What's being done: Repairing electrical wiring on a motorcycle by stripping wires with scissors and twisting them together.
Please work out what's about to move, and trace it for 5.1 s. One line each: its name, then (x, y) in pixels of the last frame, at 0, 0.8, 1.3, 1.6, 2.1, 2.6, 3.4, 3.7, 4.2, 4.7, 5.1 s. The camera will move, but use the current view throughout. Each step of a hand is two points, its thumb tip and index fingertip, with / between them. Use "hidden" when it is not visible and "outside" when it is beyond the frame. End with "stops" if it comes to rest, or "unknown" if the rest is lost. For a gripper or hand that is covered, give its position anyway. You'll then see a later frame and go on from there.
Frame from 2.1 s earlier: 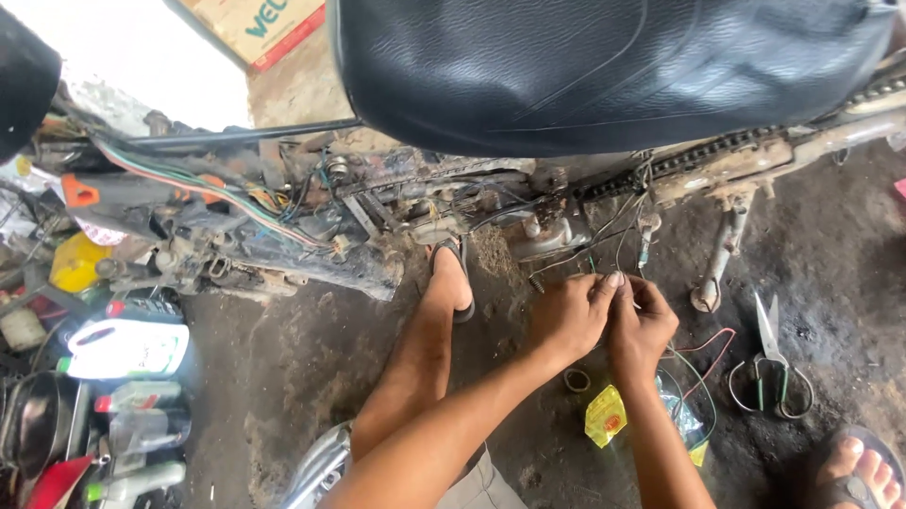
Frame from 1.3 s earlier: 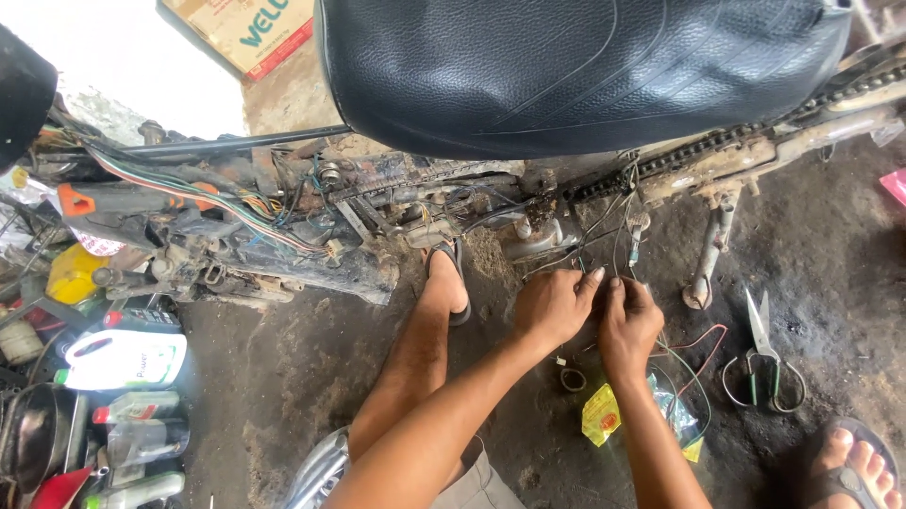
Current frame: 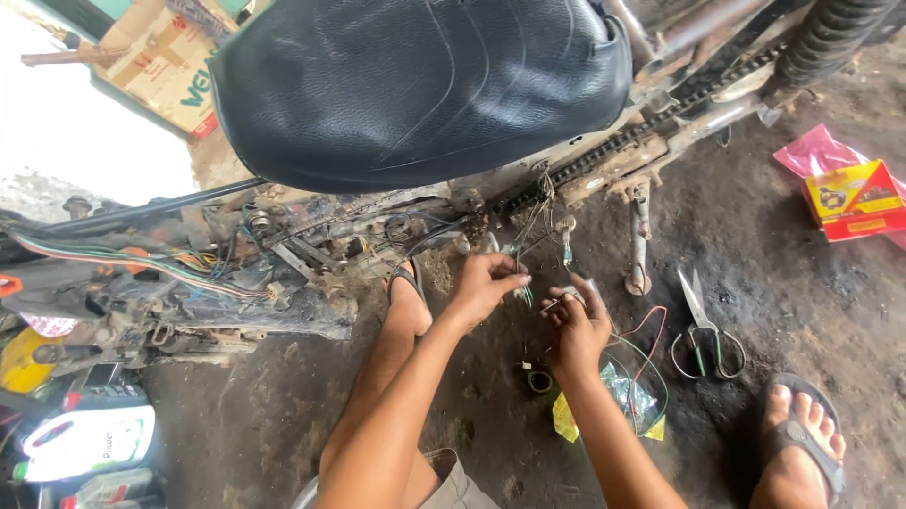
bundle of thin wires with connectors: (524, 276) (536, 284) (531, 282) (528, 281) (536, 283) (544, 278) (542, 273) (529, 258) (529, 265) (535, 278) (545, 285)
left hand: (527, 279)/(521, 271) (531, 292)/(527, 272) (525, 291)/(516, 267) (515, 296)/(506, 264) (521, 298)/(521, 290) (556, 247)/(544, 240) (550, 241)/(544, 245) (521, 254)/(516, 246) (510, 257)/(508, 253) (529, 275)/(518, 261) (536, 273)/(525, 263)
right hand: (568, 298)/(573, 279) (560, 299)/(560, 278) (554, 297)/(552, 281) (557, 297)/(557, 278) (547, 304)/(554, 285) (524, 312)/(528, 303) (535, 314)/(534, 302) (547, 293)/(543, 276) (567, 290)/(565, 283) (557, 304)/(553, 299) (535, 320)/(535, 309)

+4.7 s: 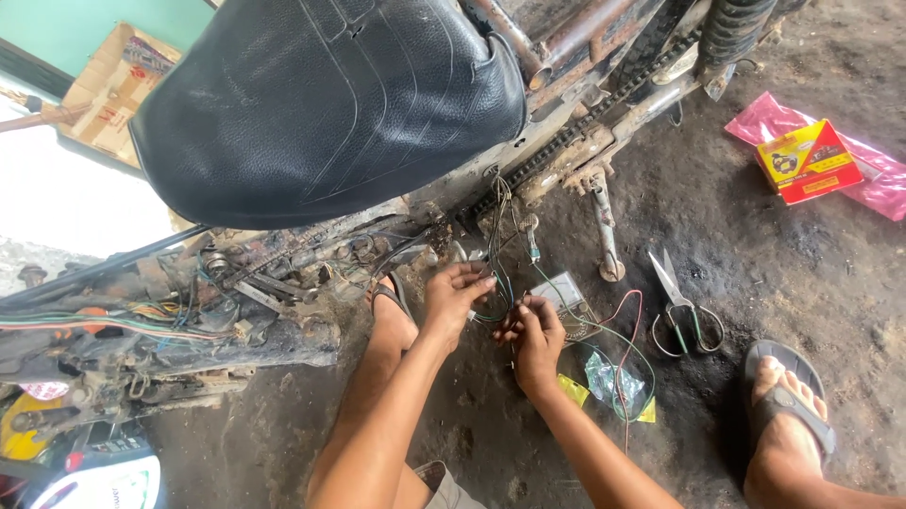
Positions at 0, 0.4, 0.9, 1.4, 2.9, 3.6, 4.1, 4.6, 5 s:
black electrical tape roll: (528, 381) (528, 381) (528, 381) (528, 381) (532, 275) (515, 278) (506, 282) (511, 273) (506, 271)
bundle of thin wires with connectors: (500, 283) (509, 289) (488, 291) (483, 281) (484, 265) stops
left hand: (492, 281)/(482, 268) (501, 278)/(490, 269) (485, 270)/(480, 261) (474, 271)/(470, 265) (484, 273)/(480, 268) (492, 275)/(491, 276) (491, 279)/(492, 276) (470, 274)/(476, 273) (465, 265)/(481, 271)
right hand: (525, 306)/(521, 301) (501, 325)/(499, 314) (547, 377)/(552, 375) (559, 401)/(577, 391) (553, 272)/(539, 278) (537, 282)/(531, 280) (510, 296)/(508, 301) (532, 277)/(531, 279) (525, 274)/(524, 276)

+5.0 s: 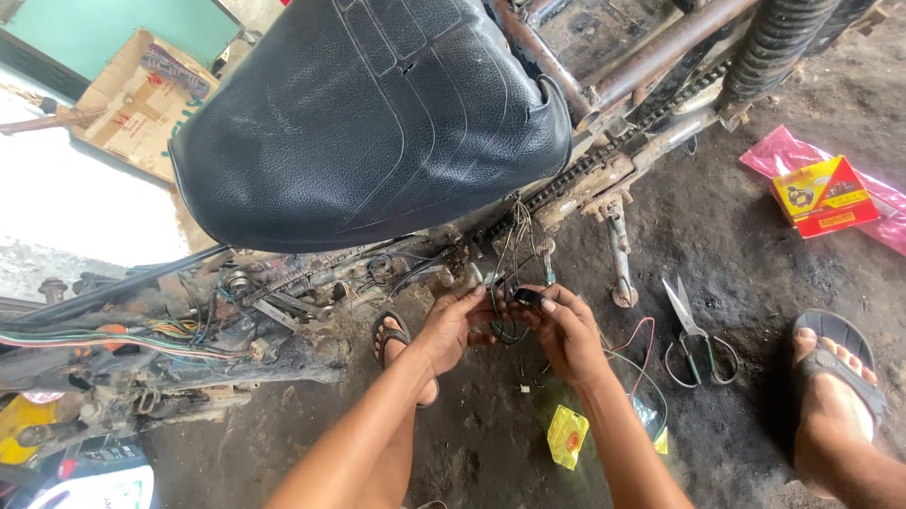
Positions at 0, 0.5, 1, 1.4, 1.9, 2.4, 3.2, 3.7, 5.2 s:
black electrical tape roll: (527, 297) (515, 299) (511, 302) (503, 306) (507, 296) (507, 300) (510, 304) (512, 303) (519, 300)
left hand: (482, 288)/(497, 294) (493, 296)/(491, 291) (494, 299)/(493, 294) (496, 306)/(499, 294) (499, 306)/(497, 283) (486, 281)/(500, 289) (504, 299)/(505, 298) stops
right hand: (546, 302)/(544, 303) (531, 305)/(532, 309) (521, 308)/(521, 315) (517, 300)/(513, 290) (530, 291)/(524, 289) (521, 302)/(515, 286) (524, 307)/(525, 305) (530, 290)/(523, 289) (506, 310)/(516, 304)

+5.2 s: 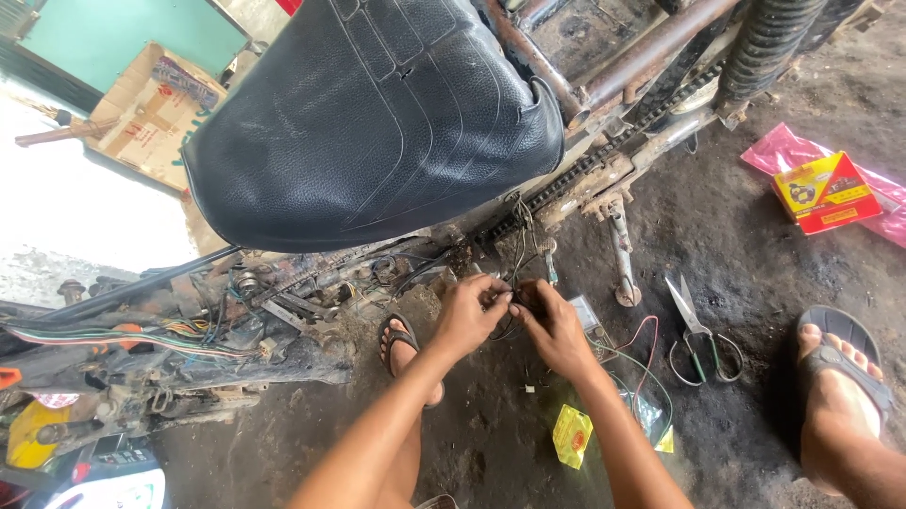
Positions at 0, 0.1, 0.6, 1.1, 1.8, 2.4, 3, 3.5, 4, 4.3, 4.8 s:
black electrical tape roll: (521, 298) (522, 298) (506, 304) (487, 311) hidden hidden hidden (559, 319) (527, 303) hidden hidden
bundle of thin wires with connectors: (511, 293) (511, 292) (513, 297) (487, 276) (503, 292) stops
left hand: (506, 300)/(508, 292) (505, 300)/(506, 294) (507, 306)/(511, 301) (481, 272)/(484, 272) (495, 300)/(500, 289) (497, 285)/(493, 284) (495, 282)/(494, 286) (495, 281)/(493, 286) (496, 283)/(496, 291) (503, 292)/(501, 293) (502, 294)/(504, 288)
right hand: (509, 308)/(518, 303) (509, 310)/(518, 306) (516, 312)/(527, 322) (501, 324)/(505, 337) (500, 321)/(504, 313) (514, 319)/(513, 321) (519, 321)/(516, 319) (559, 299)/(563, 295) (535, 290)/(525, 302) (517, 287)/(523, 300) (515, 289)/(524, 293)

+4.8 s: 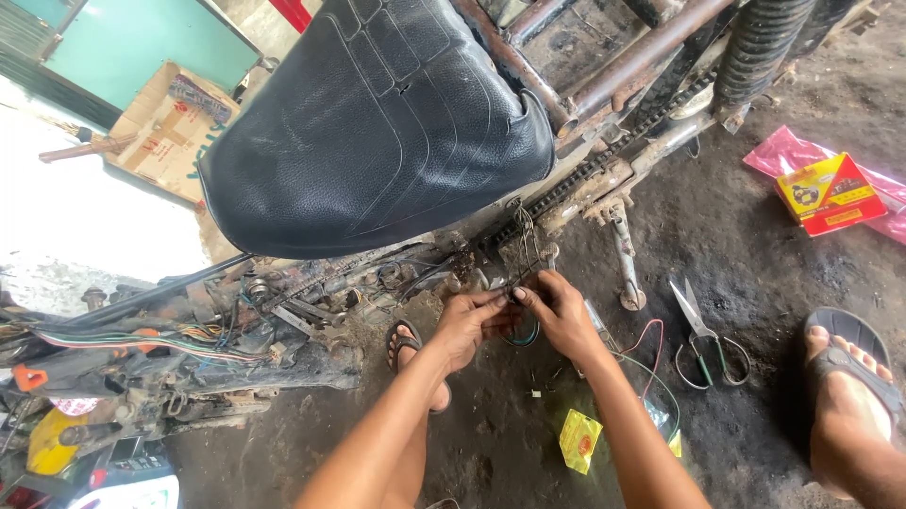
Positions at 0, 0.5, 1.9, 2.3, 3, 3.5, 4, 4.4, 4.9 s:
black electrical tape roll: hidden hidden (507, 293) hidden hidden (501, 382) (544, 442) (538, 460) (538, 460)
bundle of thin wires with connectors: (512, 297) (511, 295) (503, 297) (507, 296) (507, 305) (510, 295) (530, 304) (521, 308) (501, 294)
small clear bluish plastic bag: (658, 420) (658, 420) (658, 420) (658, 420) (658, 420) (658, 420) (658, 420) (658, 420) (576, 413)
left hand: (506, 298)/(508, 293) (505, 299)/(502, 294) (498, 288)/(494, 278) (505, 305)/(506, 299) (511, 301)/(510, 293) (508, 282)/(510, 279) (525, 291)/(520, 294) (521, 295)/(515, 301) (512, 324)/(508, 306)
right hand: (518, 293)/(528, 297) (525, 289)/(525, 294) (514, 296)/(512, 297) (512, 313)/(520, 312) (510, 312)/(523, 318) (488, 387)/(496, 392) (546, 443)/(552, 426) (619, 423)/(620, 389) (585, 416)/(599, 405)

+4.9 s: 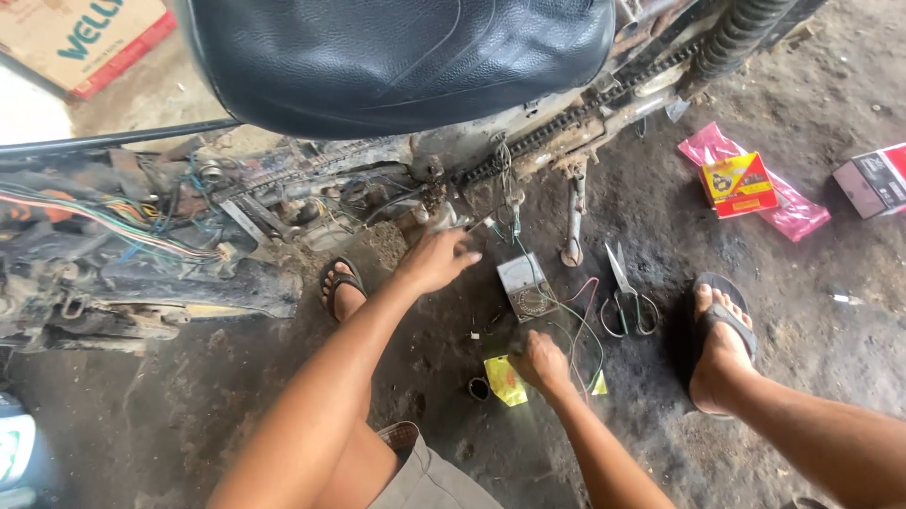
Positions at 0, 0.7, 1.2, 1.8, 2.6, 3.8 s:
bundle of thin wires with connectors: (481, 223) (481, 223) (486, 247) (479, 260) (451, 239) (469, 248)
small clear bluish plastic bag: (524, 344) (496, 317) (459, 316) (479, 309) (490, 280) (491, 269)
left hand: (476, 256)/(470, 241) (511, 252)/(479, 220) (496, 265)/(495, 252) (461, 283)/(474, 265) (463, 251)/(459, 253) (494, 266)/(481, 266)
right hand: (516, 358)/(528, 349) (498, 275)/(511, 256) (471, 284)/(475, 280) (492, 274)/(480, 284) (518, 272)/(487, 280) (501, 290)/(503, 255)

